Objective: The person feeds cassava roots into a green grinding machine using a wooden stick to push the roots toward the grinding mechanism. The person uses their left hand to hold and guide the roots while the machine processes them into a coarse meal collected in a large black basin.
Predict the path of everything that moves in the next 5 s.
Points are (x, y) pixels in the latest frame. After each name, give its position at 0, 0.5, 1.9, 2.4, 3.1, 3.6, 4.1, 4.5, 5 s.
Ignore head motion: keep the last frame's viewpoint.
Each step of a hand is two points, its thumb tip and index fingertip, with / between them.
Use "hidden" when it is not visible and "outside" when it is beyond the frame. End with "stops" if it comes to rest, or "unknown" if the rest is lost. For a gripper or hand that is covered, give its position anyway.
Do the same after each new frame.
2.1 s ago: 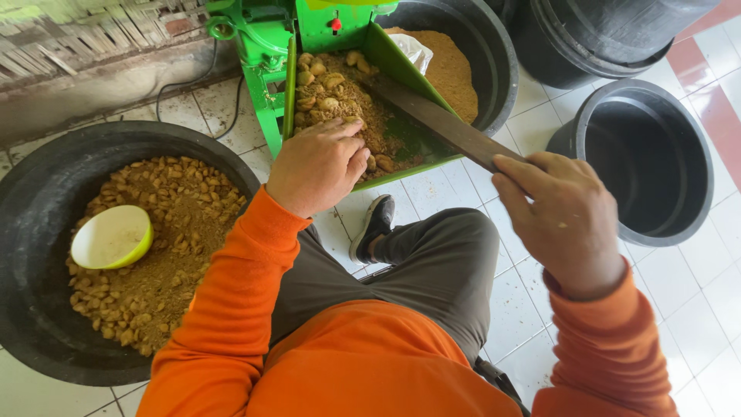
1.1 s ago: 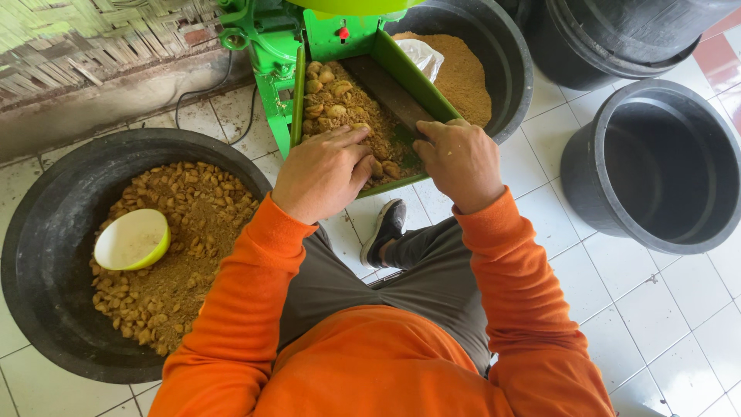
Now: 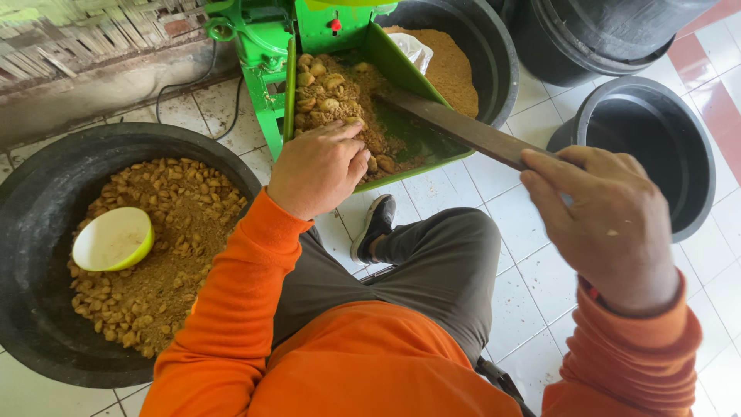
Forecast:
flat wooden stick: (469, 132) (416, 108) (492, 143) (529, 163) (401, 91) (409, 91) (525, 190) (498, 164) (429, 123)
left hand: (366, 155)/(357, 153) (366, 156)/(357, 154) (333, 104)/(312, 112) (333, 173)/(317, 145) (347, 178)/(322, 145) (350, 178)/(325, 144) (369, 190)/(348, 143) stops
right hand: (526, 177)/(529, 155) (461, 159)/(463, 142) (558, 191)/(563, 166) (596, 211)/(601, 186) (428, 139)/(430, 123) (439, 135)/(442, 115) (615, 265)/(618, 236) (596, 227)/(595, 197) (473, 177)/(474, 156)

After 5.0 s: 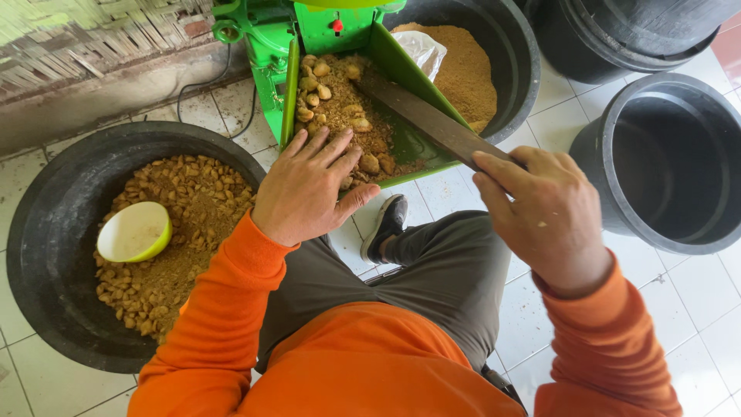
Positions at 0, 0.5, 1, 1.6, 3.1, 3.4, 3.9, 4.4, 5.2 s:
flat wooden stick: (434, 123) (439, 110) (408, 99) (395, 93) (411, 95) (398, 91) (398, 91) (446, 109) (517, 163)
right hand: (480, 177)/(481, 155) (479, 162)/(483, 138) (436, 151)/(440, 131) (414, 139)/(417, 124) (455, 144)/(457, 126) (427, 136)/(429, 119) (428, 132)/(428, 115) (526, 130)/(524, 122) (610, 219)/(615, 191)

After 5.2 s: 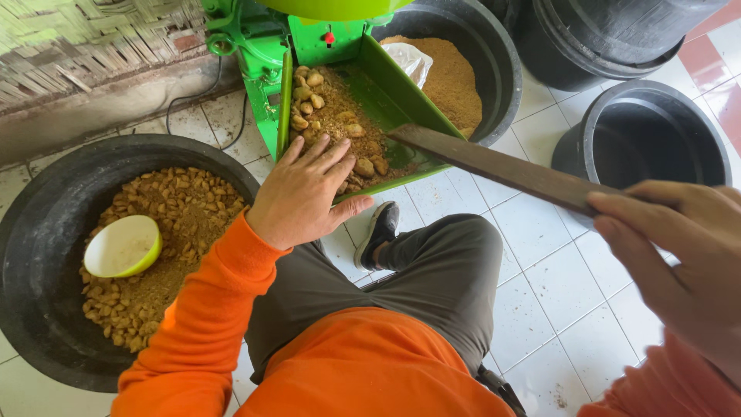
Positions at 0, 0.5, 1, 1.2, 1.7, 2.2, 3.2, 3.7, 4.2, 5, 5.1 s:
flat wooden stick: (506, 170) (437, 137) (393, 104) (384, 101) (386, 102) (447, 121) (386, 103) (405, 106) (453, 148) (382, 103) (388, 103)
right hand: (591, 220)/(595, 195) (488, 192)/(489, 171) (419, 149)/(421, 131) (406, 145)/(408, 126) (410, 148)/(411, 126) (498, 165)/(500, 140) (412, 150)/(413, 132) (447, 151)/(449, 128) (518, 199)/(517, 173) (406, 144)/(405, 125) (418, 144)/(419, 125)

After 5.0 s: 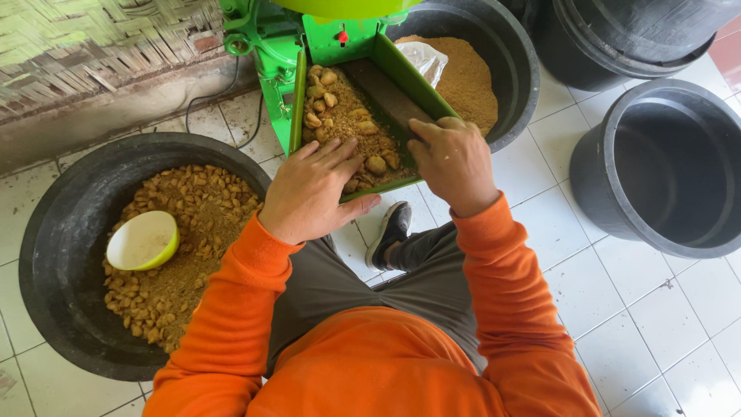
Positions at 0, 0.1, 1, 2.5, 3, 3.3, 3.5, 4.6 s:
flat wooden stick: (391, 101) (398, 101) (503, 167) (392, 93) (454, 114) (511, 156) (466, 134) (423, 99)
left hand: (376, 201)/(355, 157) (376, 200)/(355, 158) (376, 203)/(363, 166) (371, 202)/(359, 163) (370, 201)/(356, 160) (371, 200)/(356, 159) (372, 199)/(357, 159) (374, 180)/(356, 134)
right hand: (415, 142)/(415, 123) (428, 142)/(428, 122) (593, 201)/(590, 176) (414, 142)/(417, 123) (515, 164)/(519, 143) (583, 206)/(580, 175) (527, 187)/(527, 164) (474, 153)/(475, 129)

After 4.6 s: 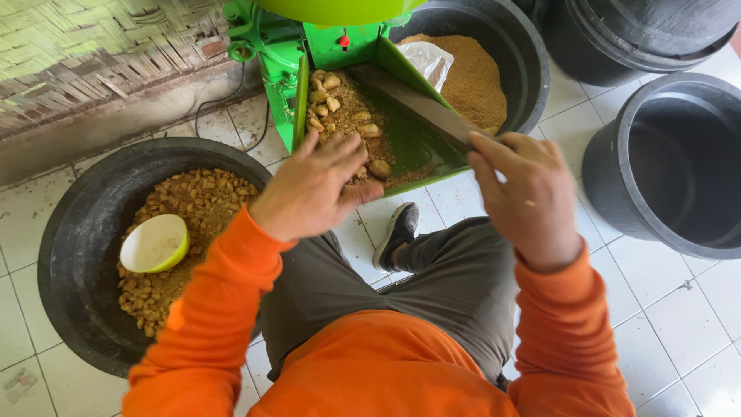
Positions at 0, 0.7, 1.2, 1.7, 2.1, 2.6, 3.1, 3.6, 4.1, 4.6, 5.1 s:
flat wooden stick: (423, 109) (489, 151) (459, 146) (419, 120) (396, 109) (413, 108) (499, 178) (438, 149) (386, 113) (391, 111) (502, 167)
left hand: (377, 189)/(360, 145) (360, 118)/(339, 93) (346, 116)/(333, 90) (344, 154)/(339, 126) (346, 154)/(342, 129) (344, 171)/(342, 148) (355, 181)/(344, 145) (354, 179)/(344, 149) (351, 171)/(341, 143) (352, 172)/(341, 155) (354, 176)/(348, 163)
right hand: (475, 159)/(475, 136) (563, 211)/(566, 184) (512, 200)/(513, 175) (460, 176)/(461, 154) (423, 154)/(423, 137) (451, 151)/(451, 130) (588, 234)/(587, 201) (491, 198)/(490, 180) (420, 161)/(420, 140) (428, 152)/(428, 131) (607, 234)/(602, 195)

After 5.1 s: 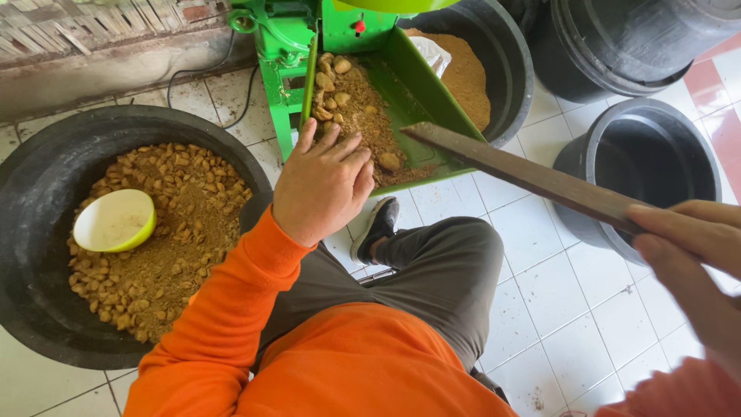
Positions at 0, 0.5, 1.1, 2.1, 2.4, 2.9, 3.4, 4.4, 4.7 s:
flat wooden stick: (528, 176) (507, 175) (465, 139) (409, 95) (412, 96) (536, 163) (455, 119) (428, 98) (494, 134)
right hand: (627, 253)/(627, 215) (591, 227)/(589, 199) (520, 197)/(519, 176) (436, 145)/(435, 125) (442, 143)/(440, 124) (604, 221)/(605, 193) (500, 172)/(500, 154) (460, 143)/(461, 124) (552, 191)/(556, 167)

